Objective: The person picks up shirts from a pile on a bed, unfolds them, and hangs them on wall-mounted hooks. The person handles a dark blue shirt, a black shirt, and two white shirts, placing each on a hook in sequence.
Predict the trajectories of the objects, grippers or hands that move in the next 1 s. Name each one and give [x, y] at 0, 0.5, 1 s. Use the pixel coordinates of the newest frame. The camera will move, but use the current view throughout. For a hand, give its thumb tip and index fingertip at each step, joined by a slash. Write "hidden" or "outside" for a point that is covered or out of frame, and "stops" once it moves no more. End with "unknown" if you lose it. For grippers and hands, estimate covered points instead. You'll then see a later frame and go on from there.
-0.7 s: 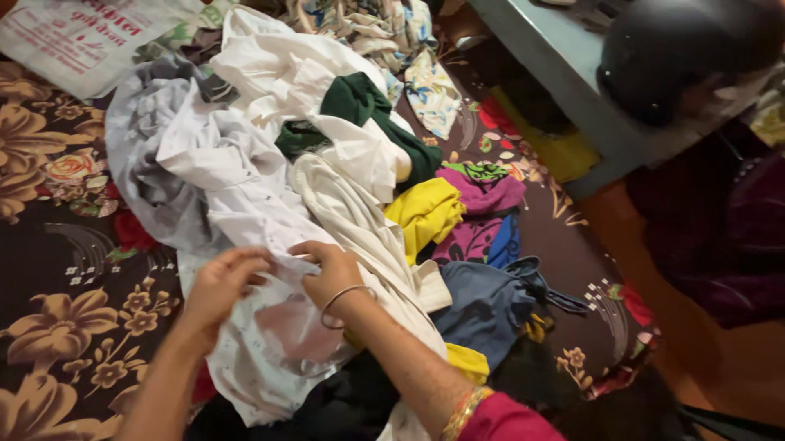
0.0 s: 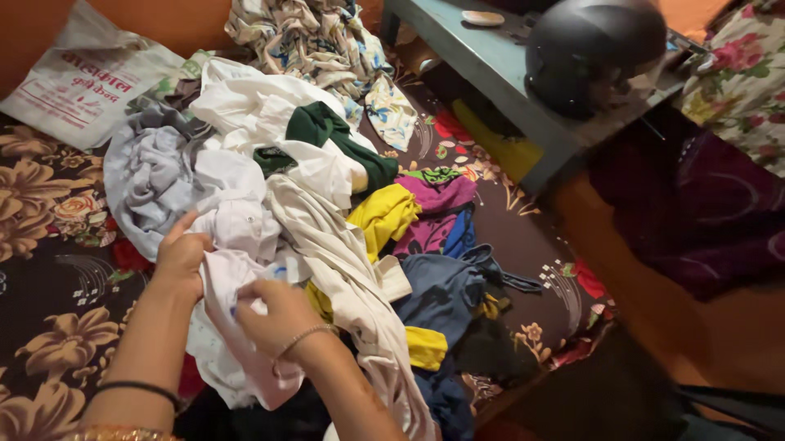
white patterned button shirt: [240, 282] [267, 277] [312, 253]
left hand: [212, 244]/[206, 215] [192, 185]/[209, 166] [262, 232]/[265, 223]
right hand: [241, 310]/[242, 291] [264, 319]/[249, 266] [313, 153]/[304, 166]

